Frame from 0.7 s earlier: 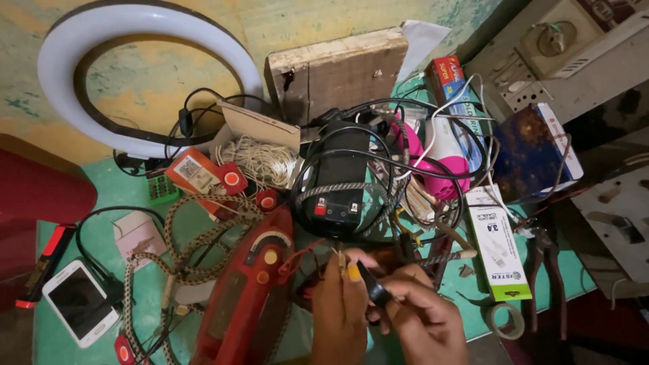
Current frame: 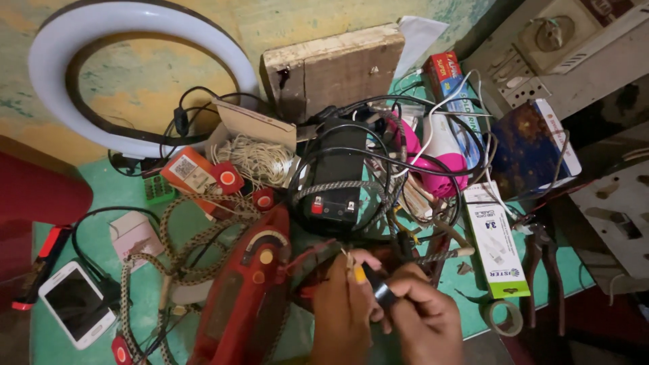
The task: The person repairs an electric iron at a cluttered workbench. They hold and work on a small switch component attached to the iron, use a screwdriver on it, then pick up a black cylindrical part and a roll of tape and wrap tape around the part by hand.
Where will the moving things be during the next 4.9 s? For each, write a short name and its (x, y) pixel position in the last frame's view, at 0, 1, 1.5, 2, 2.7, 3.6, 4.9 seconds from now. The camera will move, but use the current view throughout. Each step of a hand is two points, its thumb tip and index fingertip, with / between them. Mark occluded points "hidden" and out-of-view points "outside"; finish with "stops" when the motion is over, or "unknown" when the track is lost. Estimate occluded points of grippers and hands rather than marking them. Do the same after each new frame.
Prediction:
black electrical tape roll: (377, 286) (368, 285) stops
small switch component with red wires: (348, 259) (336, 256) (328, 252) stops
left hand: (366, 277)/(373, 265) (346, 268)/(364, 266) (340, 263)/(361, 265) (335, 262)/(360, 266) (338, 262)/(363, 268) stops
right hand: (393, 299)/(384, 300) (392, 305)/(382, 291) (396, 316)/(381, 290) (395, 313)/(380, 287) (386, 305)/(377, 290) (389, 304)/(381, 287) (394, 304)/(382, 291)

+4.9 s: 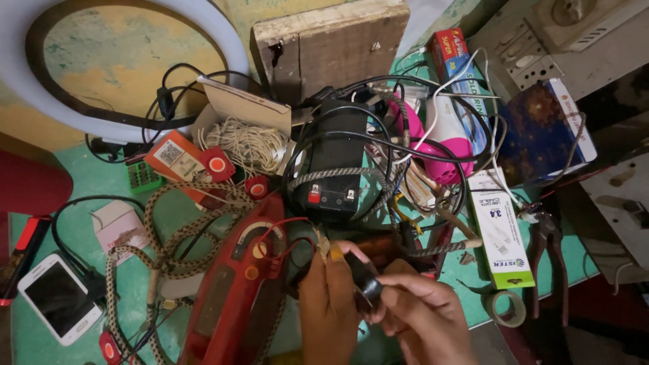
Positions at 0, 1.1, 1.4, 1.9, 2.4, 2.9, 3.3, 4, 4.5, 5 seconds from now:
black electrical tape roll: (363, 279) (363, 280) (363, 280) (362, 280) (360, 279) (359, 280) (359, 283) (367, 270) (369, 270) (379, 273)
small switch component with red wires: (322, 243) (323, 245) (322, 246) (322, 248) (320, 250) (317, 253) (318, 255) (327, 278) (334, 293) (350, 302)
left hand: (334, 257)/(359, 259) (336, 258)/(358, 258) (336, 258)/(358, 259) (336, 257)/(357, 260) (334, 257)/(355, 261) (335, 261)/(354, 261) (334, 263)/(352, 261) (371, 274)/(354, 249) (388, 283)/(365, 266) (404, 297)/(378, 281)
right hand: (391, 294)/(379, 282) (382, 302)/(378, 285) (381, 308)/(374, 286) (377, 307)/(376, 285) (371, 305)/(370, 293) (369, 309)/(369, 293) (372, 309)/(369, 296) (387, 295)/(397, 254) (399, 288)/(396, 270) (404, 294)/(409, 281)

